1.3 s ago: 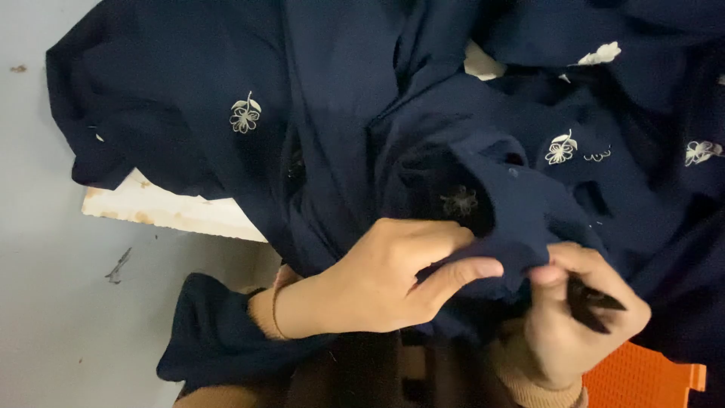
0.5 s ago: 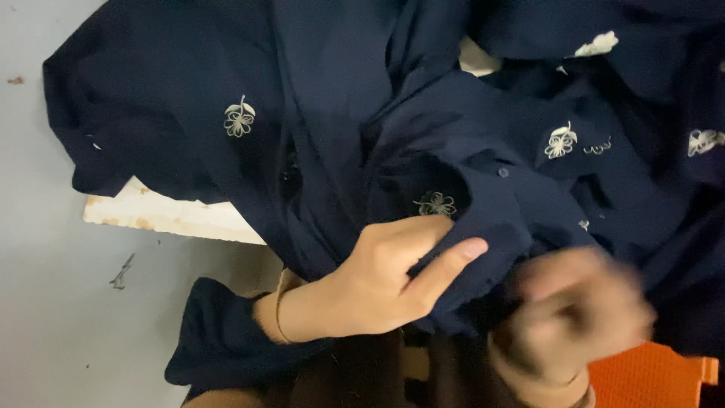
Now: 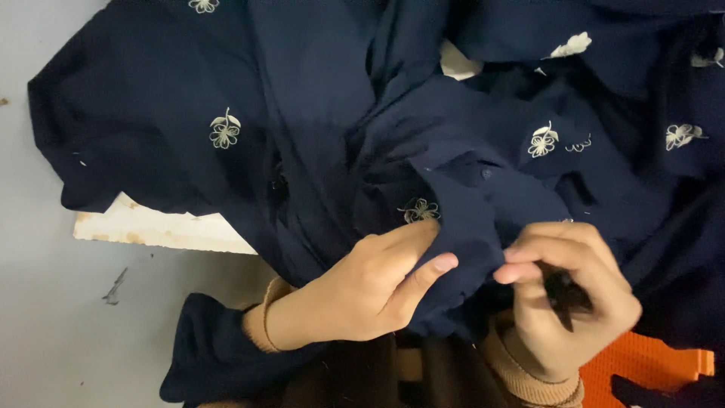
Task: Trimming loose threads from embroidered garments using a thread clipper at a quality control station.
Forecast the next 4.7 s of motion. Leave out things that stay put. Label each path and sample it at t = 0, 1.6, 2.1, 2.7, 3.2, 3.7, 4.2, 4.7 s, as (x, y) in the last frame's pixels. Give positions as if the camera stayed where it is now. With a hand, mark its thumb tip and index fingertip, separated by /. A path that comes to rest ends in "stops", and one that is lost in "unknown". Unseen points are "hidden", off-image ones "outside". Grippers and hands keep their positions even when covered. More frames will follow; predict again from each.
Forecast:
navy garment with white embroidered flowers: (399, 164) (407, 173) (404, 184) (404, 214) (397, 222) (420, 233) (440, 208) (462, 204)
black thread clipper: (564, 295) (559, 293) (561, 323) (592, 298) (614, 278) (599, 337) (574, 333) (629, 368)
left hand: (445, 264)/(454, 253) (388, 275)/(397, 305) (434, 350)/(458, 248) (439, 295)/(392, 326) (417, 297)/(422, 284) (434, 311)/(443, 302) (427, 242)/(442, 224) (546, 318)/(541, 321)
right hand: (507, 250)/(504, 260) (499, 360)/(493, 230) (483, 293)/(496, 291) (452, 317)/(467, 316) (588, 265)/(562, 266) (632, 372)/(571, 282) (514, 310)/(516, 305) (596, 321)/(563, 312)

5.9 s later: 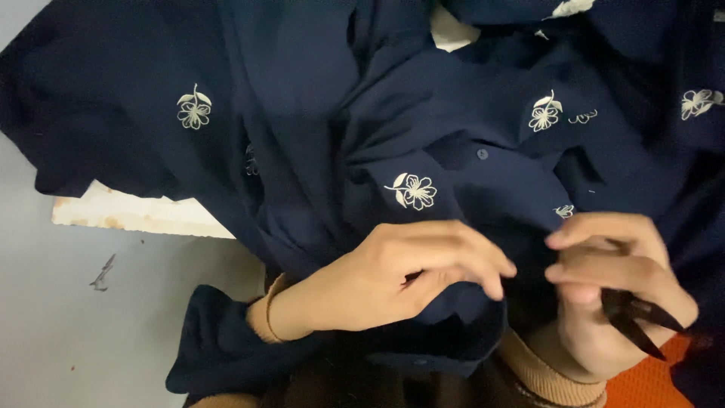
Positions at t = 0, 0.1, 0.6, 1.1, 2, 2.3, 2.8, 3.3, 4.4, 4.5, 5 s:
navy garment with white embroidered flowers: (387, 147) (387, 146) (386, 145) (388, 143) (389, 153) (387, 151) (384, 154) (379, 153) (391, 151) (387, 159) (390, 195)
black thread clipper: (629, 313) (616, 311) (533, 266) (529, 314) (558, 330) (553, 326) (571, 315) (519, 292) (612, 303) (626, 312) (575, 405)
left hand: (476, 270)/(501, 287) (472, 271)/(511, 294) (471, 263)/(507, 259) (478, 254)/(504, 237) (474, 273)/(462, 232) (476, 280)/(481, 273) (470, 267)/(456, 237) (467, 264)/(457, 239) (445, 317)/(473, 319) (442, 320)/(453, 332) (462, 377)/(452, 383)
right hand: (570, 286)/(554, 272) (560, 274)/(551, 256) (538, 278)/(571, 224) (464, 312)/(484, 292) (500, 276)/(508, 273) (481, 283)/(492, 280) (584, 339)/(544, 296) (551, 280)/(533, 281) (562, 264)/(584, 261) (552, 270)/(605, 261) (500, 356)/(498, 337)

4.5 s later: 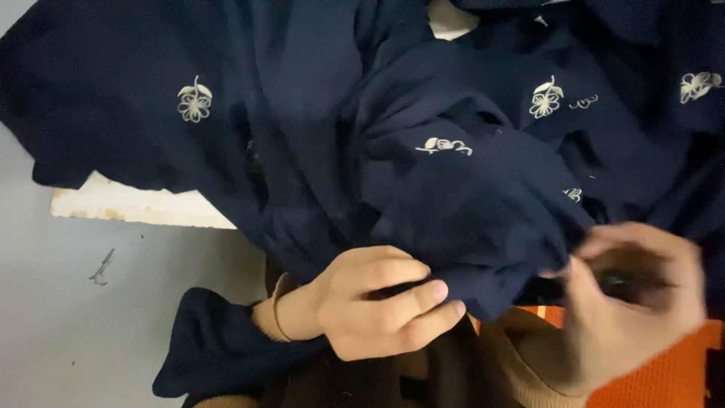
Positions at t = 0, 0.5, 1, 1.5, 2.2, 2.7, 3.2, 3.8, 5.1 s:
navy garment with white embroidered flowers: (387, 141) (393, 173) (418, 193) (388, 171) (342, 164) (332, 163) (337, 164) (334, 179) (342, 159)
black thread clipper: (629, 287) (581, 376) (670, 303) (525, 344) (533, 342) (462, 314) (479, 302) (462, 310) (495, 306)
left hand: (447, 296)/(459, 308) (469, 351)/(459, 357) (460, 343)/(470, 345) (407, 234)/(388, 215) (365, 298)/(385, 305) (375, 319)/(387, 325) (379, 307)/(389, 321) (373, 342)/(388, 339) (395, 310)/(407, 315)
right hand: (554, 249)/(607, 237) (505, 331)/(503, 314) (671, 272)/(629, 268) (475, 326)/(479, 301) (514, 368)/(552, 284) (462, 306)/(468, 291) (515, 293)/(486, 291) (486, 301)/(471, 295) (497, 309)/(502, 287)

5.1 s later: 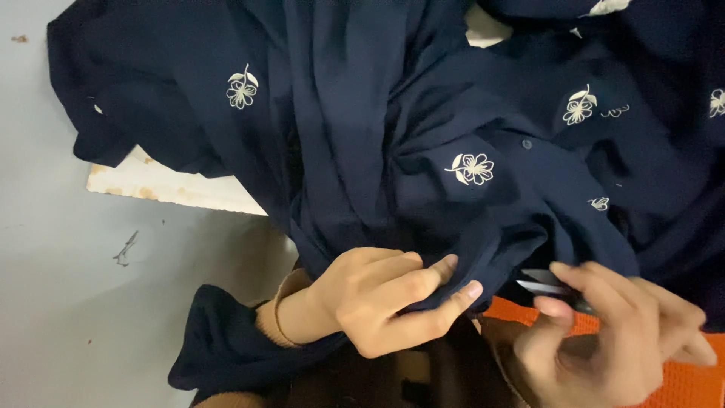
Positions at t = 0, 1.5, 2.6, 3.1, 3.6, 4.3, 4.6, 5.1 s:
navy garment with white embroidered flowers: (415, 136) (432, 150) (374, 107) (400, 136) (426, 165) (419, 152) (422, 137) (419, 123)
black thread clipper: (553, 287) (500, 343) (401, 235) (485, 252) (678, 367) (513, 273) (534, 261) (572, 240)
left hand: (458, 283)/(472, 287) (456, 266)/(470, 251) (337, 193)/(344, 183) (406, 264)/(411, 208) (401, 247)/(424, 205) (387, 205)/(379, 171) (531, 158)/(534, 120) (382, 186)/(394, 192)
right hand: (559, 287)/(556, 272) (460, 290)/(459, 275) (365, 200)/(364, 185) (446, 212)/(460, 209) (681, 286)/(677, 273) (535, 229)/(548, 202) (392, 294)/(405, 238) (557, 203)/(537, 197)

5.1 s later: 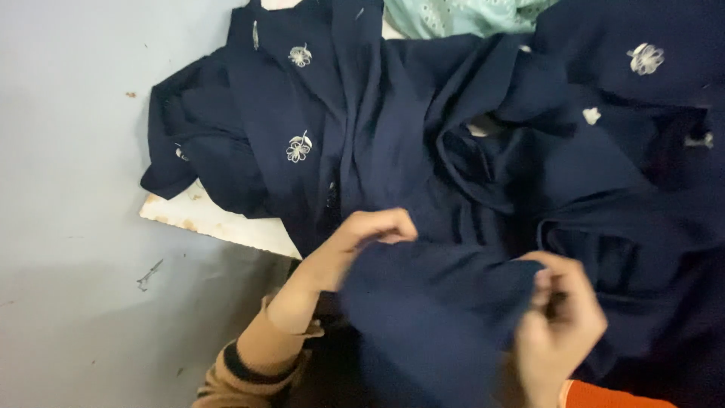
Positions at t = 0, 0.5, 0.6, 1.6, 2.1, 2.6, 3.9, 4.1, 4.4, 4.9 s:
navy garment with white embroidered flowers: (433, 195) (431, 187) (433, 181) (433, 180) (428, 175) (426, 182) (428, 196) (425, 200) (428, 197) (432, 181)
black thread clipper: (553, 301) (553, 260) (552, 254) (521, 346) (492, 284) (511, 343) outside (542, 383) (514, 360) (508, 319)
left hand: (403, 238)/(410, 245) (437, 272)/(414, 216) (431, 255)/(407, 221) (445, 263)/(448, 262) (445, 260)/(448, 261) (444, 265)/(446, 272) (450, 301)/(467, 320) (459, 311)/(476, 325) (449, 315)/(456, 308) (429, 266)/(446, 274)
right hand: (540, 269)/(524, 263) (524, 236)/(514, 247) (529, 234)/(525, 226) (476, 327)/(480, 309) (496, 288)/(507, 279) (467, 312)/(477, 297) (551, 374)/(546, 384) (500, 352)/(502, 360) (476, 325)/(476, 336) (461, 283)/(465, 272)

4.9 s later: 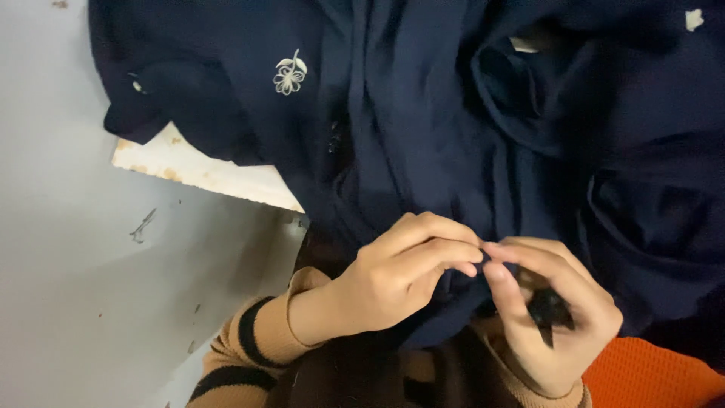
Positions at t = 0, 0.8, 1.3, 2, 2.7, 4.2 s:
navy garment with white embroidered flowers: (462, 131) (462, 114) (455, 118) (449, 126) (450, 129) (454, 122)
black thread clipper: (548, 312) (552, 273) (496, 257) (646, 325) (569, 269) (522, 232)
left hand: (453, 246)/(475, 258) (465, 229)/(473, 238) (467, 244)/(470, 249) (386, 192)/(407, 223) (445, 249)/(466, 261) (431, 214)/(463, 224)
right hand: (491, 263)/(496, 249) (539, 314)/(552, 259) (512, 250)/(509, 246) (573, 265)/(606, 268) (517, 231)/(531, 228) (531, 222)/(529, 218)

